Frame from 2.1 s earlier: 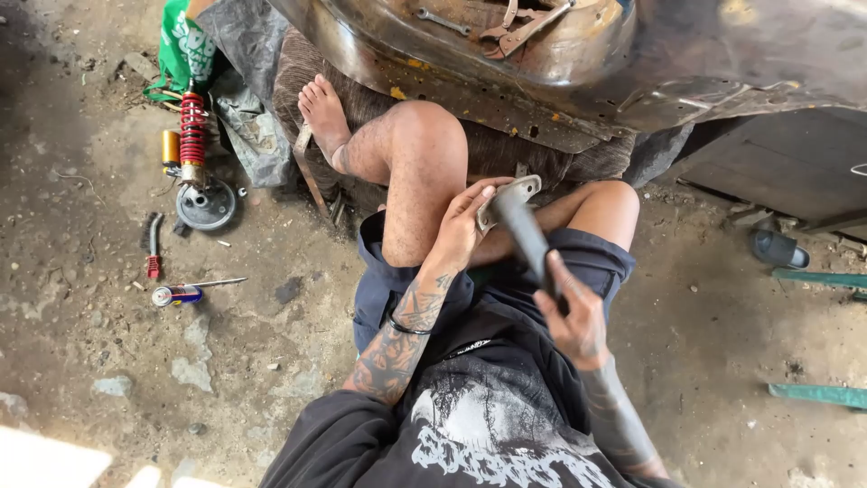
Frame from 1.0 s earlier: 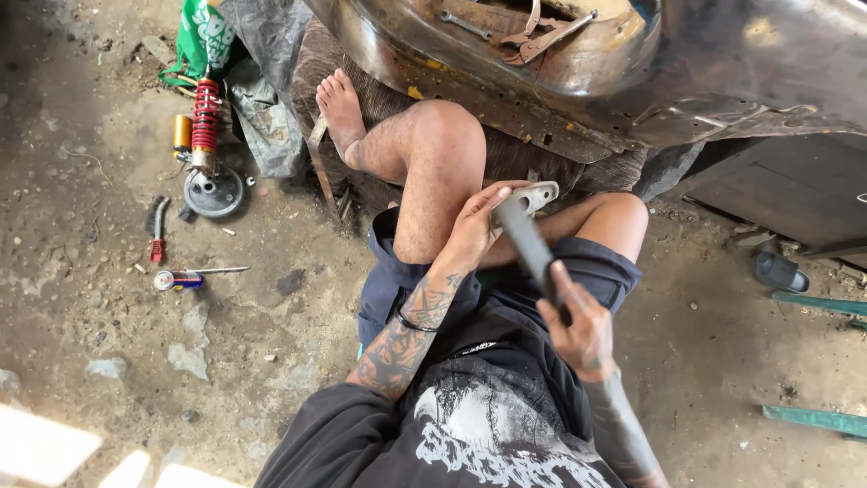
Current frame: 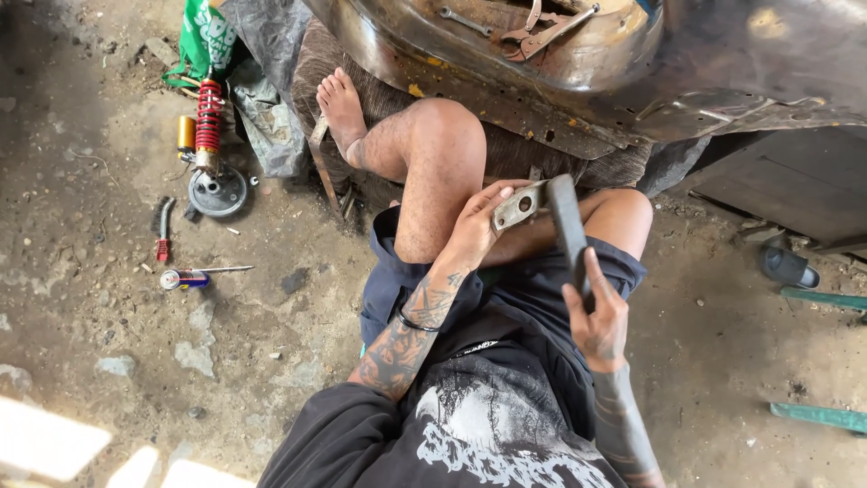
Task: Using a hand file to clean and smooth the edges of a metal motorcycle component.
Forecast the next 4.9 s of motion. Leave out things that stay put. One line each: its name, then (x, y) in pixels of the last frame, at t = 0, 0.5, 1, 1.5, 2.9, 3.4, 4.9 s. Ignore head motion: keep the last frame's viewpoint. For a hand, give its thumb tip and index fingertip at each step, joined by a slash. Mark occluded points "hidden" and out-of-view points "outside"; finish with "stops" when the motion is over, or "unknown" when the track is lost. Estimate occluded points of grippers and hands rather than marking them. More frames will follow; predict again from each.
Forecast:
dark flat hand file: (572, 237) (570, 238) (553, 243) (545, 251) (540, 253) (556, 244) (531, 259)
left hand: (512, 186)/(532, 180) (512, 188)/(531, 182) (512, 188)/(531, 180) (511, 189)/(527, 178) (510, 189)/(525, 182) (516, 192)/(529, 189) (513, 186)/(524, 196)
right hand: (567, 289)/(587, 253) (564, 288)/(585, 249) (555, 292)/(574, 254) (552, 301)/(568, 263) (548, 302)/(564, 266) (555, 294)/(574, 254) (542, 306)/(556, 265)

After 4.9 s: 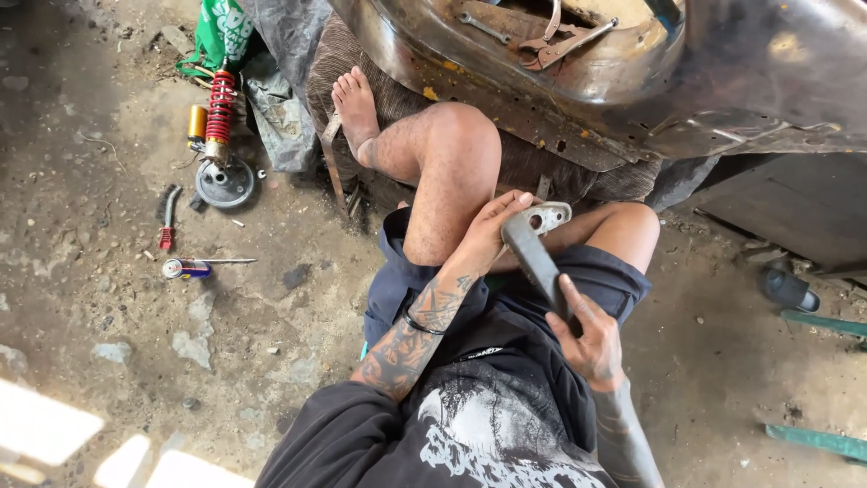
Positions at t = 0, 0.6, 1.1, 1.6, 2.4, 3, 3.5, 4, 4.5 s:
dark flat hand file: (540, 268) (541, 265) (542, 262) (573, 246) (578, 244) (582, 246) (556, 265) (538, 273) (555, 260)
right hand: (548, 316)/(565, 276) (549, 314)/(565, 274) (547, 313)/(562, 275) (564, 297)/(585, 260) (566, 302)/(587, 264) (576, 295)/(598, 258) (560, 312)/(577, 274) (550, 323)/(565, 287) (558, 309)/(575, 274)

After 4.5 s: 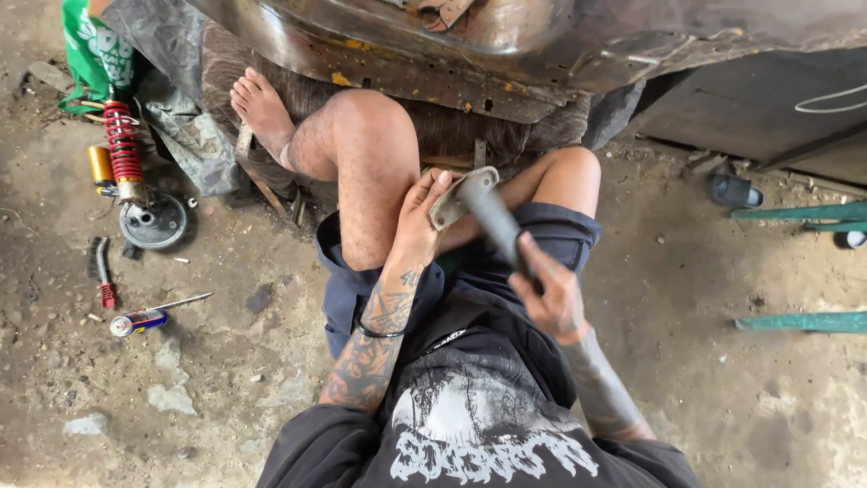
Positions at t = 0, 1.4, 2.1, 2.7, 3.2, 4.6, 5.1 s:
dark flat hand file: (500, 229) (504, 229) (497, 236) (510, 224) (481, 248) (500, 231) (489, 241)
right hand: (514, 277)/(522, 238) (517, 278)/(527, 238) (513, 281)/(520, 240) (520, 269)/(532, 228) (503, 288)/(507, 251) (515, 274)/(523, 236) (504, 285)/(513, 245)

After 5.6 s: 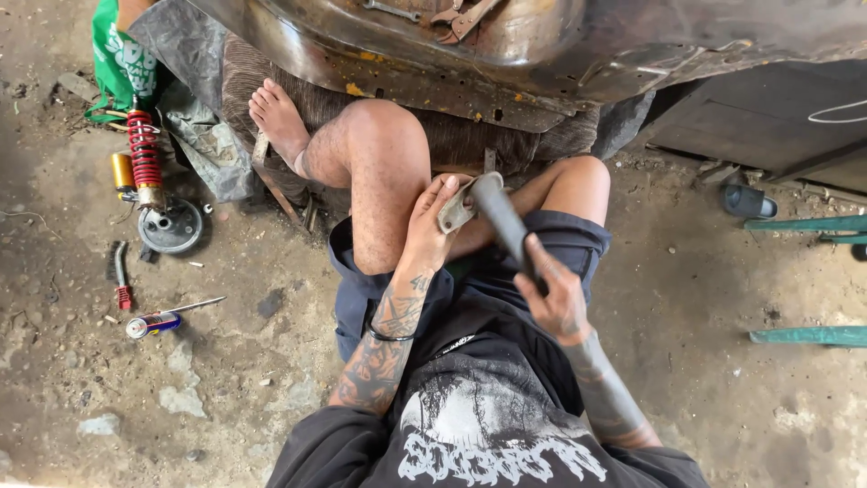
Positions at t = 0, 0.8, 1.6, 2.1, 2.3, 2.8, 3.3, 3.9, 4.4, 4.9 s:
dark flat hand file: (509, 229) (522, 216) (517, 221) (509, 229) (488, 252) (506, 235) (530, 212) (524, 214) (522, 216) (491, 252)
right hand: (518, 278)/(530, 237) (526, 268)/(540, 228) (525, 273)/(535, 233) (521, 275)/(529, 233) (510, 294)/(516, 253) (518, 283)/(527, 242) (536, 262)/(549, 222) (531, 264)/(544, 224) (530, 264)/(541, 224) (514, 292)/(519, 254)

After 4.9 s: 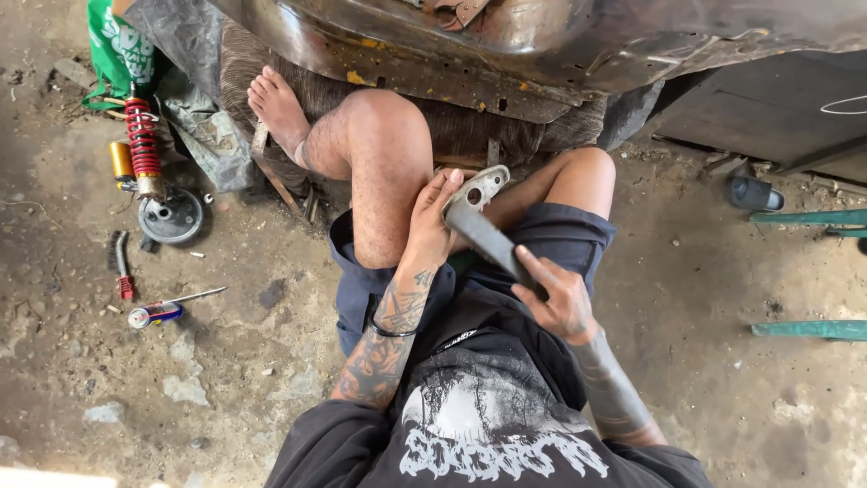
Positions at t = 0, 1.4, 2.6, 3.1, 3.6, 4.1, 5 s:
dark flat hand file: (493, 247) (491, 243) (513, 225) (490, 248) (495, 242) (523, 213) (506, 233)
right hand: (516, 287)/(522, 248) (512, 289)/(519, 248) (524, 273)/(535, 231) (512, 292)/(517, 252) (510, 288)/(516, 246) (532, 264)/(543, 222) (521, 281)/(528, 239)

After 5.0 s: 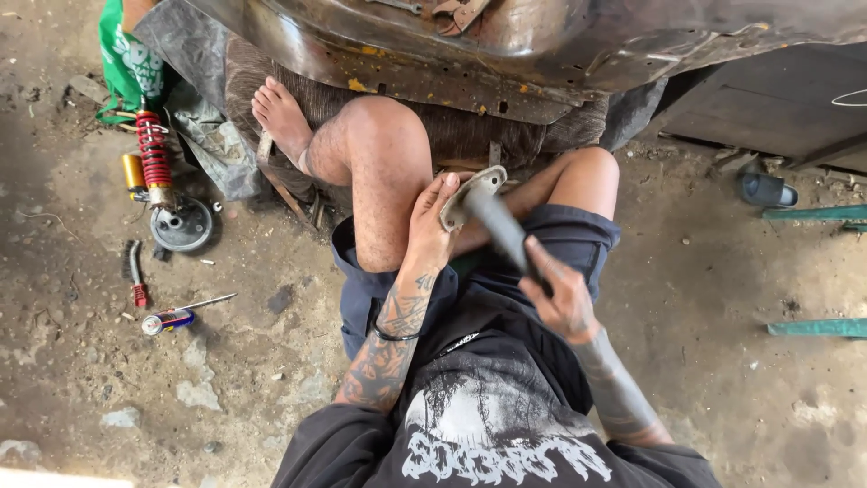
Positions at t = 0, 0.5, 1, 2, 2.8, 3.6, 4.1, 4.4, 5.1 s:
dark flat hand file: (507, 235) (529, 210) (511, 231) (504, 235) (524, 224) (534, 215) stops
right hand: (523, 282)/(529, 240) (539, 263)/(550, 222) (529, 277)/(533, 235) (532, 285)/(535, 243) (540, 275)/(545, 233) (547, 269)/(552, 228) unknown

